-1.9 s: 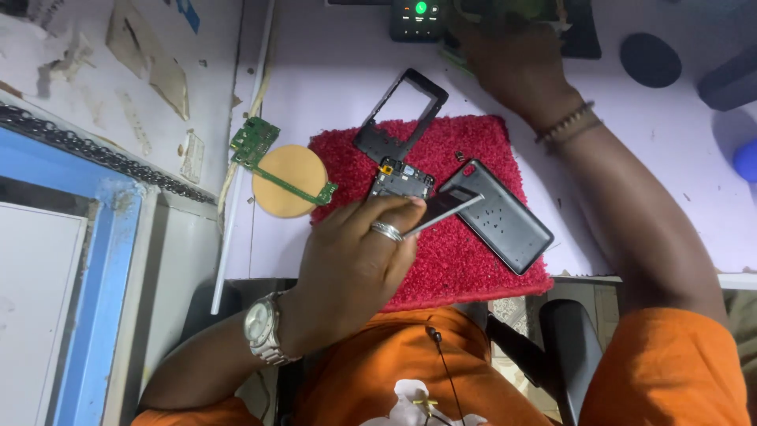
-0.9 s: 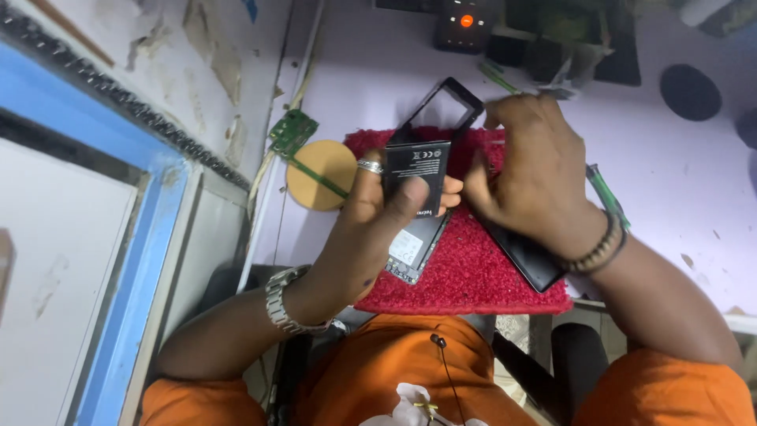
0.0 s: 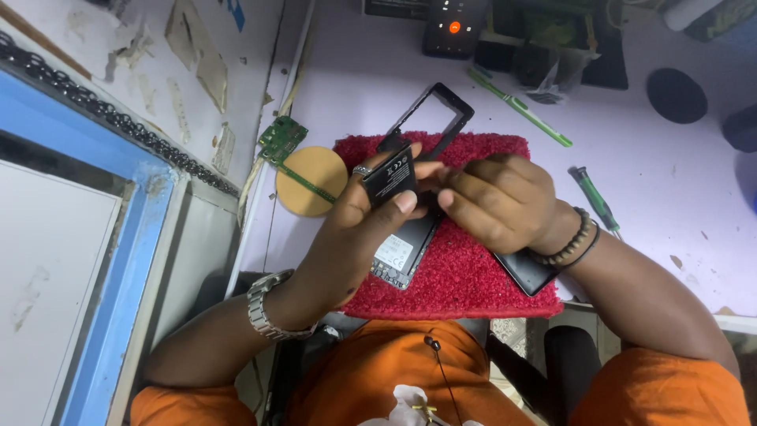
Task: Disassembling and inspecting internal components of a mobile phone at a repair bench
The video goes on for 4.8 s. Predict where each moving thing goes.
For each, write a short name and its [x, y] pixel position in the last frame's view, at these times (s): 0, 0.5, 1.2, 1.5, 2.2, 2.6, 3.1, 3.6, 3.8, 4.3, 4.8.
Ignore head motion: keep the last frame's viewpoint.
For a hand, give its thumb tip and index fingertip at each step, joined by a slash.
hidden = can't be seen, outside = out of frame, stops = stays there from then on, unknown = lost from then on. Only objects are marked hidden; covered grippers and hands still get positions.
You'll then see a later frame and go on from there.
black phone battery: [392, 181] [382, 189] [429, 194] [422, 208] [430, 221] [440, 235] [409, 208] [393, 218] stops
small grey sandpaper piece: hidden hidden hidden hidden hidden hidden [436, 180] [406, 209] [403, 210] stops
left hand: [411, 199]/[424, 157] [393, 193]/[418, 160] [414, 210]/[425, 160] [421, 204]/[428, 196] [441, 233]/[438, 185] [447, 248]/[462, 170] [418, 221]/[419, 179] [389, 213]/[402, 203] [390, 217]/[394, 204] [390, 218]/[388, 208] [391, 219]/[389, 211]
right hand: [454, 199]/[450, 199] [440, 219]/[462, 210] [455, 196]/[452, 179] [436, 215]/[440, 201] [446, 226]/[443, 203] [448, 226]/[449, 205] [453, 177]/[444, 169] [415, 210]/[413, 206] [413, 213]/[408, 206] [408, 214]/[406, 212] [407, 213]/[404, 212]

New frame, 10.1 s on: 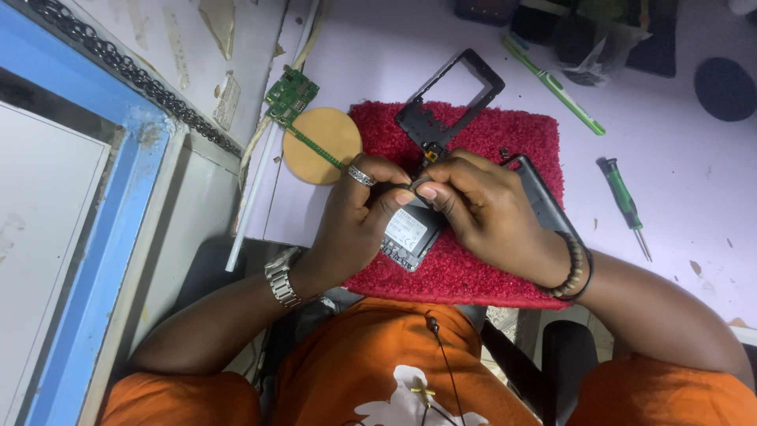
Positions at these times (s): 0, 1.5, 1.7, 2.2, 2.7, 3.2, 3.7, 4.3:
right hand: [424, 190]/[419, 184] [419, 187]/[418, 189] [418, 185]/[418, 189] [421, 183]/[423, 196] stops

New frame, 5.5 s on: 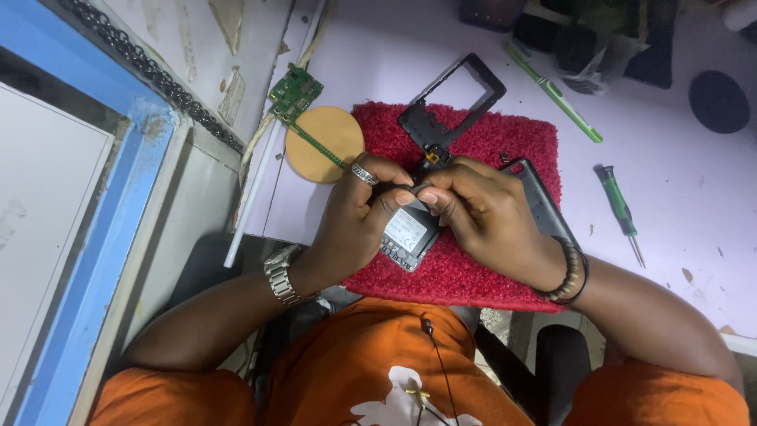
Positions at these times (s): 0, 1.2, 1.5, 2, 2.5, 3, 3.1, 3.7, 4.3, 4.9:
right hand: [422, 187]/[422, 193] [424, 185]/[422, 192] [423, 185]/[421, 192] [425, 182]/[423, 195] [425, 187]/[425, 196] [423, 185]/[422, 195] [424, 184]/[422, 194] [426, 185]/[423, 192] [424, 186]/[422, 181] [431, 181]/[423, 167]

